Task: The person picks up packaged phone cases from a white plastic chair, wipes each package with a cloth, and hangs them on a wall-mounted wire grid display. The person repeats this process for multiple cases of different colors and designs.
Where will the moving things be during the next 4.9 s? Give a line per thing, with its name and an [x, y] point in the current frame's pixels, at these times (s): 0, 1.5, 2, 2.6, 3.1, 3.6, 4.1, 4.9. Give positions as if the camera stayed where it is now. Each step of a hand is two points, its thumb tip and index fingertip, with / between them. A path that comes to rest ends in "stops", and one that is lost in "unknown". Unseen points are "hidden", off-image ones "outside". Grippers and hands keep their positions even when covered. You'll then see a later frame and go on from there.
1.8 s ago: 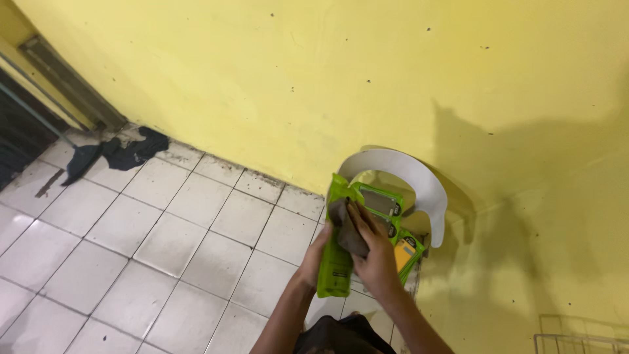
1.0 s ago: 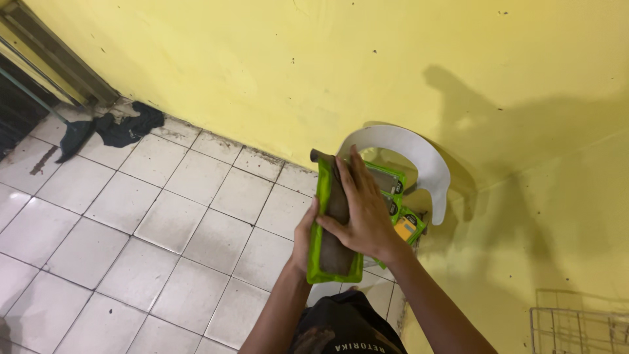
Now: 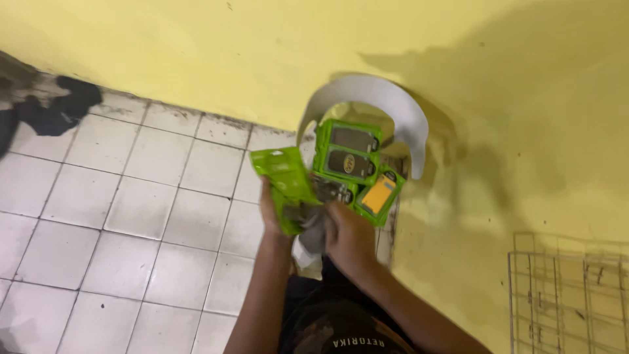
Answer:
packaged mint green phone case: [287, 189] [282, 195] [160, 197] [29, 179] outside outside outside outside
gray-brown wiping cloth: [314, 226] [363, 159] stops
left hand: [262, 175]/[296, 163] [303, 177]/[258, 150] [114, 217]/[100, 206] outside outside outside outside outside
right hand: [329, 221]/[328, 210] [285, 167]/[284, 173] [139, 195]/[140, 192] outside outside outside outside outside

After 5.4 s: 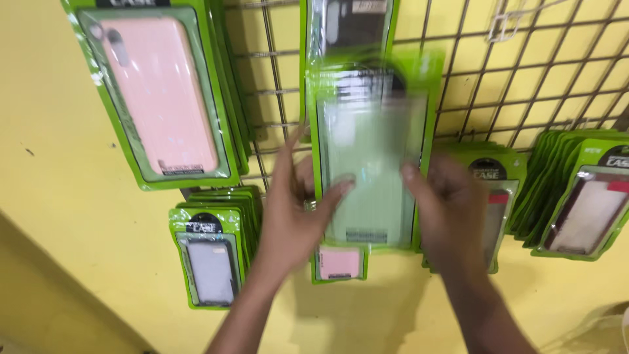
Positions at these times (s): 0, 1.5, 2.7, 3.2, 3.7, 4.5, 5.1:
packaged mint green phone case: [371, 152] [347, 100] hidden hidden hidden hidden hidden
left hand: [348, 189]/[310, 128] outside/[429, 348] outside outside outside outside outside
right hand: [406, 168]/[421, 192] outside/[422, 351] outside outside outside outside outside

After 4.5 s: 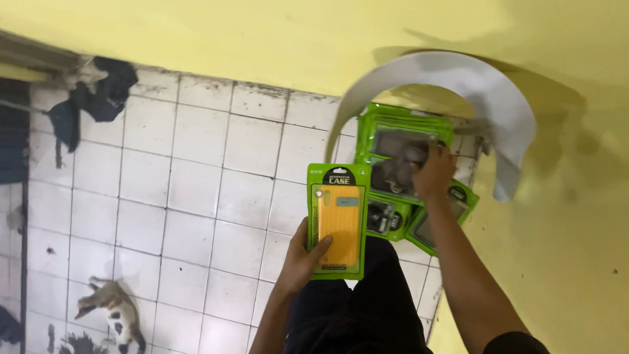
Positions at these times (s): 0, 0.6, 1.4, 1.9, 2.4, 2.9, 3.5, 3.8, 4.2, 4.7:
packaged orange phone case: [338, 222] [330, 218] [304, 211] [386, 297] outside [301, 268] [362, 246] [366, 229] [403, 212] [391, 197]
gray-brown wiping cloth: [405, 165] [379, 234] outside outside [432, 245] [286, 247] [488, 320] [499, 258] [451, 190] [425, 153]
left hand: [329, 237]/[326, 219] [308, 273]/[336, 228] [263, 265]/[271, 189] [305, 325]/[343, 248] outside/[359, 292] [240, 241]/[337, 197] [331, 279]/[346, 231] [337, 244]/[358, 223] [375, 208]/[392, 215] [368, 193]/[380, 191]
right hand: [413, 166]/[433, 142] [313, 308]/[355, 260] outside outside [459, 308]/[446, 232] [278, 351]/[295, 262] [455, 320]/[466, 266] [499, 255]/[498, 226] [420, 180]/[428, 167] [407, 152]/[408, 156]

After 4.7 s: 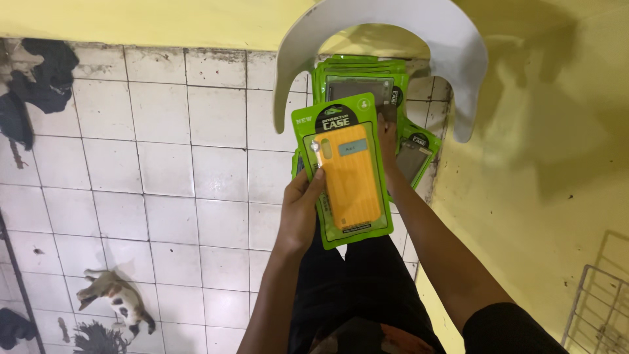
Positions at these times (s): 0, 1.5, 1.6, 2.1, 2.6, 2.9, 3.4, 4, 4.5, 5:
packaged orange phone case: [344, 173] outside outside outside hidden hidden hidden hidden hidden hidden
left hand: [318, 172]/[333, 167] outside outside outside unknown
right hand: [368, 118]/[370, 121] outside outside outside unknown

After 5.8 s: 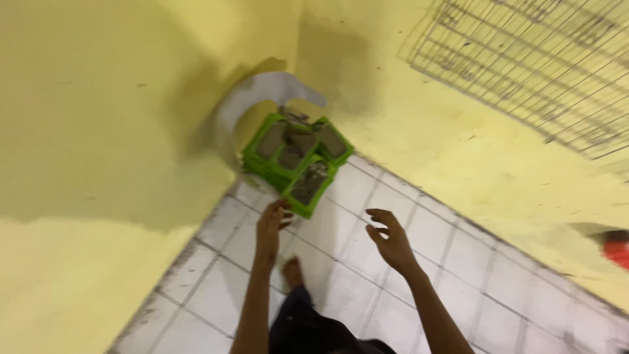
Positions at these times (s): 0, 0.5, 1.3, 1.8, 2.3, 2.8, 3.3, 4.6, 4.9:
packaged smoky gray phone case: [332, 141] [332, 141] [327, 154] [335, 189] [331, 220] [307, 180] [262, 172] [283, 175] [277, 177]
gray-brown wiping cloth: [299, 144] [299, 144] [299, 144] [299, 144] [291, 144] [316, 159] [314, 160] [275, 105] [271, 136]
left hand: [279, 206]/[286, 198] [282, 133]/[283, 129] [307, 143]/[302, 143] [317, 158]/[306, 162] [312, 198]/[300, 203] [313, 166]/[293, 161] [278, 175]/[277, 150] [281, 173]/[277, 134] [264, 159]/[255, 134]
right hand: [367, 227]/[368, 211] [341, 134]/[340, 127] [323, 129]/[325, 120] [302, 137]/[301, 133] [290, 139]/[289, 130] [338, 144]/[317, 127] [358, 168]/[332, 164] [297, 91]/[274, 103] [298, 152]/[268, 137]

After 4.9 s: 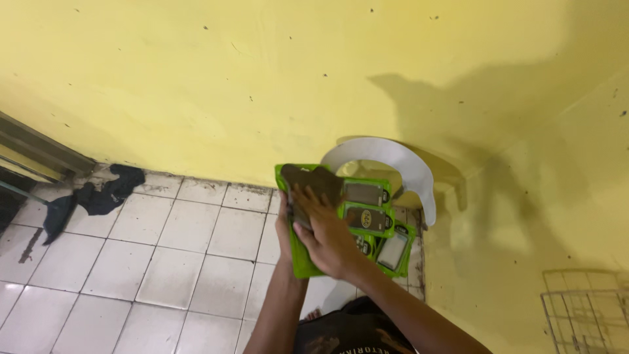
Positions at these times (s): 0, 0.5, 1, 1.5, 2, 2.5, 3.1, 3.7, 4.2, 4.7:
packaged smoky gray phone case: [307, 222] [334, 204] [340, 251] [325, 242] [311, 255] [232, 301] [47, 321] outside outside outside
gray-brown wiping cloth: [313, 192] [343, 218] [364, 200] [355, 201] [359, 206] [359, 206] hidden hidden hidden hidden
left hand: [280, 193]/[307, 176] [315, 193]/[347, 178] [338, 229]/[324, 223] [321, 239]/[312, 236] [305, 252]/[299, 249] [219, 302]/[214, 293] [31, 345]/[33, 342] outside outside outside
right hand: [295, 221]/[299, 187] [332, 266]/[328, 229] [373, 188]/[364, 196] [353, 221]/[352, 205] [345, 237]/[349, 213] [241, 288]/[240, 286] [60, 308]/[75, 309] outside outside outside

